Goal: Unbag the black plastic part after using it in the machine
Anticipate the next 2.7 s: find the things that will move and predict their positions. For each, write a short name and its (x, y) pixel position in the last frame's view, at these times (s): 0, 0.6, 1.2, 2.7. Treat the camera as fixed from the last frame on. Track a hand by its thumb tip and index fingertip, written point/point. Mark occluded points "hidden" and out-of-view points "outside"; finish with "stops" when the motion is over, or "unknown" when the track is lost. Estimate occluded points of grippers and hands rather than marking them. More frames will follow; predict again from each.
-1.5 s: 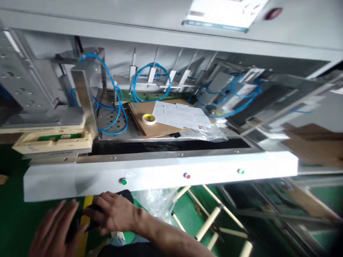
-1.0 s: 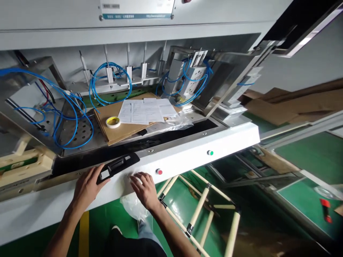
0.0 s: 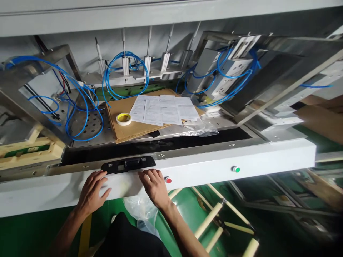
left hand: (108, 184)/(108, 178) (101, 173)/(104, 172) (104, 166)/(99, 160) (120, 174)/(124, 165)
right hand: (142, 176)/(138, 174) (149, 170)/(142, 164) (146, 162)/(141, 154) (133, 168)/(131, 165)

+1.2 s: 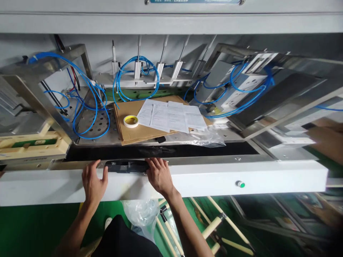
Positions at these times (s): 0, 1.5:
black plastic part: (128, 167) (131, 173)
left hand: (107, 166)/(103, 160) (124, 176)/(128, 167)
right hand: (149, 166)/(145, 158) (136, 172)/(134, 168)

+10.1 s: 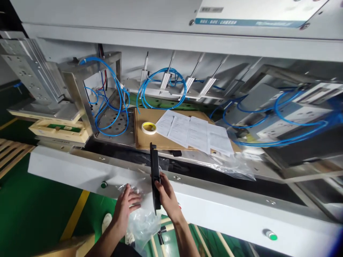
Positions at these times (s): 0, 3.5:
black plastic part: (155, 178) (66, 122)
right hand: (154, 178)/(153, 171) (71, 124)/(74, 116)

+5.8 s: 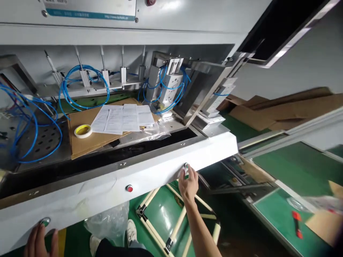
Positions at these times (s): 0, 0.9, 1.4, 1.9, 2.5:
clear plastic film strip: hidden (88, 191) (83, 195) (87, 188) (80, 186)
left hand: (57, 228)/(40, 222) (56, 201)/(49, 210) (48, 203)/(45, 206) (47, 197)/(46, 201) (43, 199)/(42, 204)
right hand: (184, 169)/(188, 164) (109, 180)/(114, 185) (110, 178)/(114, 184) (119, 172)/(122, 172) (100, 182)/(104, 160)

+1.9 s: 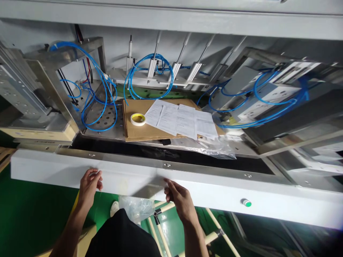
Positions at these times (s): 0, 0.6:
clear plastic film strip: (132, 178) (123, 172)
right hand: (168, 179)/(164, 178) (138, 175)/(147, 157)

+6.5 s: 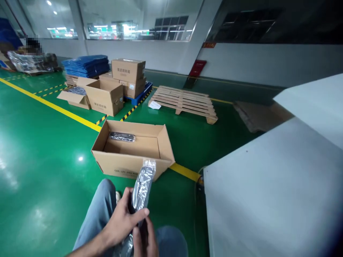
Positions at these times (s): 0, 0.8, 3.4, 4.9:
black plastic part in clear bag: (139, 200) outside (108, 218) outside
left hand: (145, 206)/(139, 196) (127, 251)/(135, 232) (101, 199)/(113, 207) (132, 244)/(131, 241)
right hand: (138, 229)/(141, 215) outside/(155, 253) outside (162, 256)/(149, 246)

